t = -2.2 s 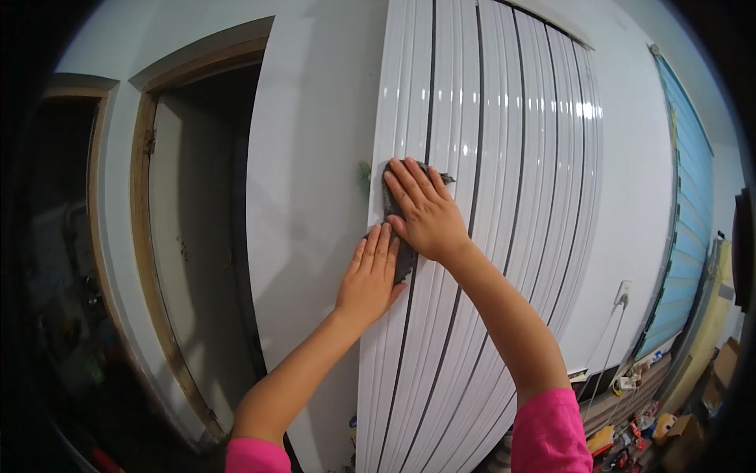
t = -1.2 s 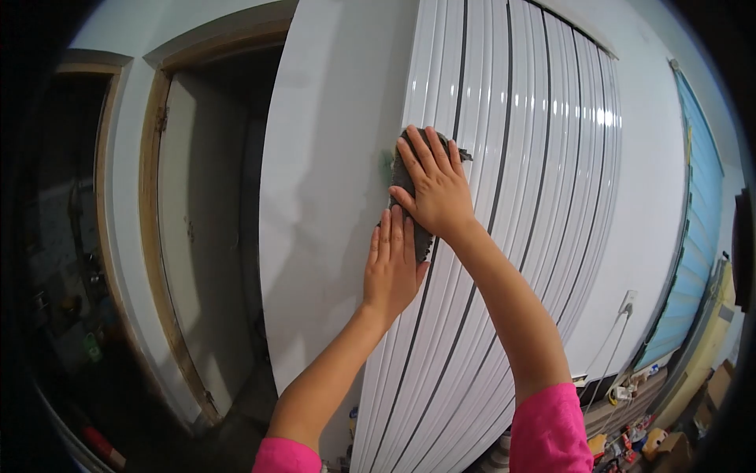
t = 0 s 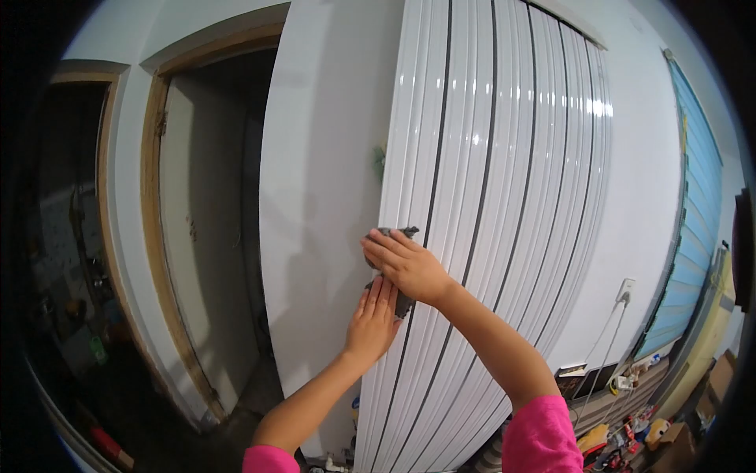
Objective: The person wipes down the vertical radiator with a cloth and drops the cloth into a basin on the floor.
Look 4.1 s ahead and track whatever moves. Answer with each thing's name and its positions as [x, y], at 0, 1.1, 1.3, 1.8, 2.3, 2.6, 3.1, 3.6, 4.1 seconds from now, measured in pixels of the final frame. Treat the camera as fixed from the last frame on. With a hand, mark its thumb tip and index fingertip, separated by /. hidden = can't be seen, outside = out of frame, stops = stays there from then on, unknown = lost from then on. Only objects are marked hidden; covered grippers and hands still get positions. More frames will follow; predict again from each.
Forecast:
dark gray cloth: [395, 271] [414, 243] [410, 267] [414, 298] [449, 257] [445, 260] [453, 299] [482, 235] [483, 254]
left hand: [399, 321]/[392, 283] [420, 299]/[411, 261] [415, 320]/[408, 284] [419, 341]/[411, 306] [443, 297]/[439, 260] [433, 301]/[433, 263] [438, 326]/[444, 292] [470, 268]/[472, 227] [468, 289]/[474, 249]
right hand: [387, 267]/[369, 244] [403, 234]/[393, 204] [403, 262]/[388, 234] [413, 303]/[401, 282] [447, 257]/[454, 226] [439, 263]/[454, 230] [455, 301]/[475, 273] [478, 239]/[495, 208] [478, 262]/[498, 231]

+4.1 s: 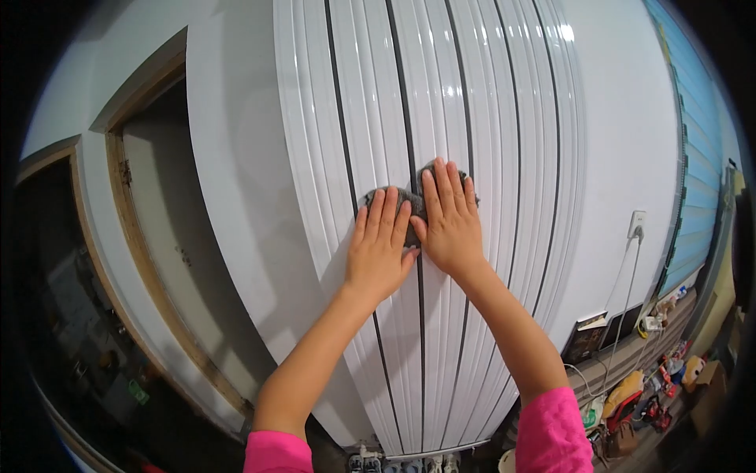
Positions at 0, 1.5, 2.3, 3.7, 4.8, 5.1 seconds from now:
dark gray cloth: [417, 205] [424, 161] [430, 259] [479, 264] [515, 208] [519, 233]
left hand: [413, 252]/[402, 201] [404, 181]/[412, 153] [410, 285]/[419, 263] [459, 298]/[471, 267] [501, 240]/[513, 204] [504, 262]/[519, 229]
right hand: [413, 216]/[427, 171] [423, 165]/[415, 132] [433, 266]/[424, 240] [479, 278]/[483, 244] [513, 218]/[522, 184] [516, 243]/[525, 210]

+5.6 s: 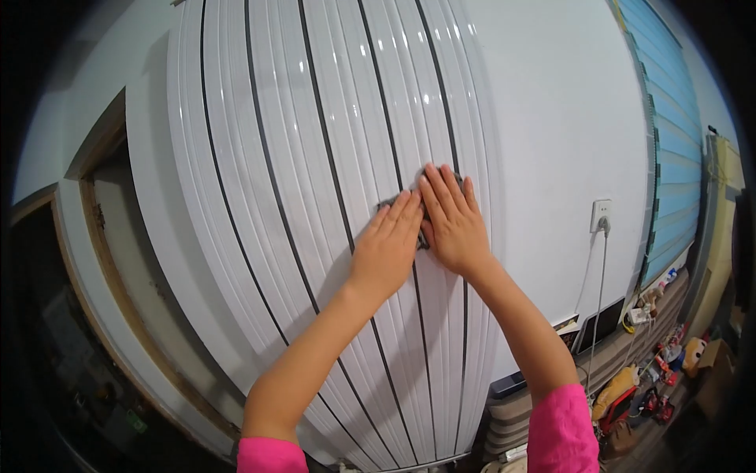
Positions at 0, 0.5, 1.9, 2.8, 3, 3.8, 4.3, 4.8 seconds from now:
dark gray cloth: [422, 209] [440, 210] [483, 233] [467, 204] [466, 216] [443, 280] [424, 228] [421, 297]
left hand: [410, 239]/[418, 205] [428, 237]/[434, 209] [475, 254]/[478, 226] [449, 238]/[455, 197] [452, 246]/[457, 208] [427, 308]/[435, 273] [413, 254]/[412, 220] [408, 321]/[414, 292]
right hand: [425, 216]/[424, 177] [442, 221]/[442, 183] [482, 240]/[495, 207] [461, 215]/[470, 176] [463, 227]/[471, 190] [442, 294]/[449, 259] [420, 241]/[430, 204] [425, 304]/[422, 280]

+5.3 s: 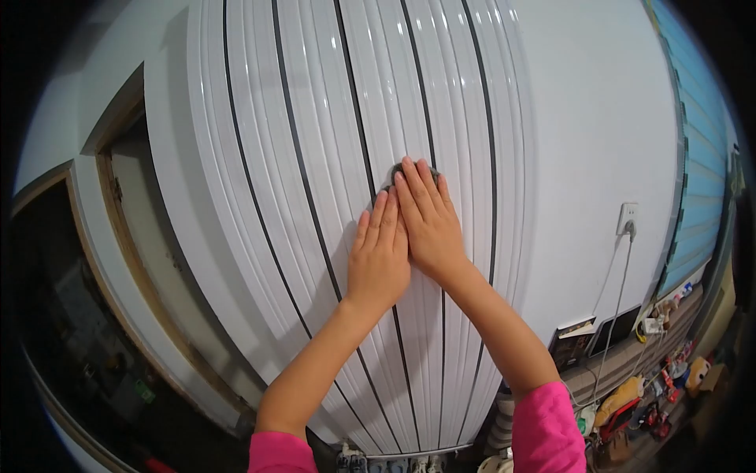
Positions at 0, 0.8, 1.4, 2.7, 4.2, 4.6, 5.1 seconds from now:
dark gray cloth: [402, 197] [404, 291] [361, 205] [316, 238] [301, 285] [287, 292] [271, 272]
left hand: [400, 242]/[400, 205] [390, 312]/[397, 286] [348, 236]/[349, 203] [314, 271]/[308, 243] [290, 300]/[293, 290] [279, 310]/[282, 300] [264, 290]/[264, 278]
right hand: [399, 211]/[399, 175] [403, 309]/[406, 278] [356, 223]/[356, 186] [324, 258]/[310, 227] [311, 301]/[301, 283] [297, 307]/[288, 291] [286, 293]/[269, 270]

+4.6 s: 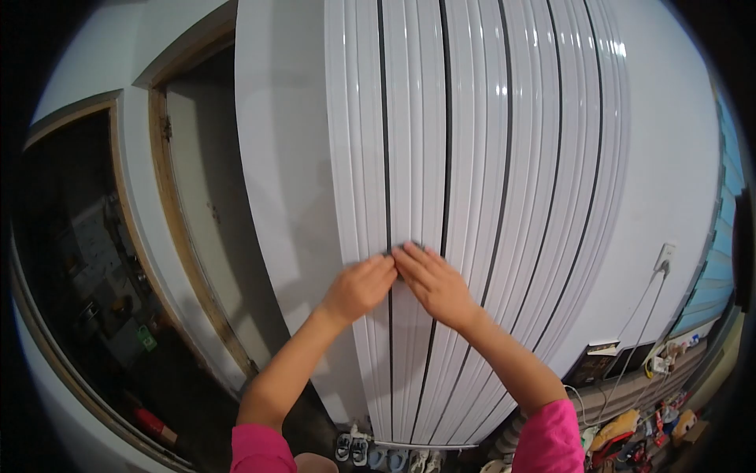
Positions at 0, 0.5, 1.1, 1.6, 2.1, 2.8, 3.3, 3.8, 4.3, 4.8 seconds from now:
dark gray cloth: [399, 260] [382, 237] [374, 285] [360, 245] [364, 305] [381, 266] [382, 301] [397, 288] [406, 309] [418, 323]
left hand: [385, 278]/[392, 268] [367, 254]/[372, 242] [360, 301]/[367, 290] [346, 258]/[352, 246] [352, 317]/[358, 308] [372, 280]/[374, 266] [369, 313]/[375, 305] [384, 300]/[389, 291] [395, 313]/[398, 307] [401, 333]/[410, 325]
right hand: [407, 277]/[401, 260] [395, 261]/[380, 234] [387, 302]/[375, 284] [373, 265]/[360, 240] [376, 322]/[365, 306] [392, 287]/[385, 266] [391, 317]/[386, 307] [405, 302]/[402, 289] [417, 320]/[409, 306] [429, 338]/[424, 327]

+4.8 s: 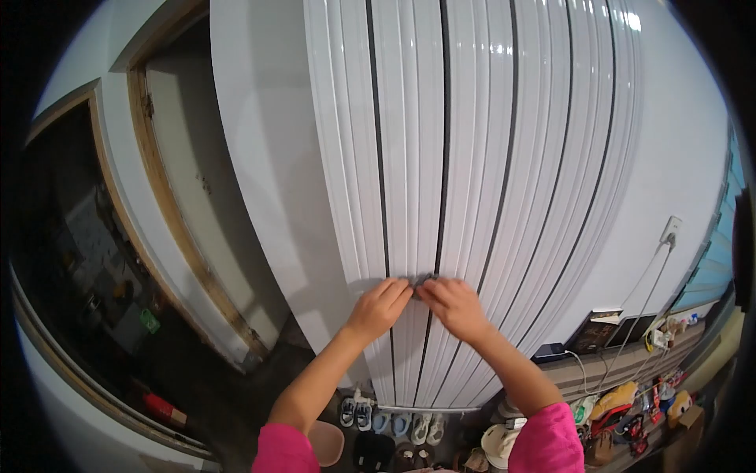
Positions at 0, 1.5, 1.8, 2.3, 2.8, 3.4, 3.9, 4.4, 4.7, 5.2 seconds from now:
dark gray cloth: [417, 285] [503, 239] [494, 271] [484, 303] [528, 262] [509, 307] [554, 263] [536, 300] [566, 280] [568, 279]
left hand: [398, 296]/[408, 287] [485, 248]/[497, 235] [478, 280]/[488, 268] [469, 313]/[478, 304] [515, 269]/[525, 258] [491, 317]/[500, 307] [540, 272]/[552, 259] [523, 308]/[531, 298] [550, 292]/[558, 280] [555, 290]/[563, 278]
right hand: [429, 301]/[423, 289] [513, 249]/[509, 233] [499, 280]/[496, 266] [492, 314]/[488, 301] [535, 270]/[530, 256] [522, 318]/[513, 306] [558, 274]/[556, 258] [543, 310]/[537, 296] [571, 293]/[568, 278] [572, 286]/[572, 277]

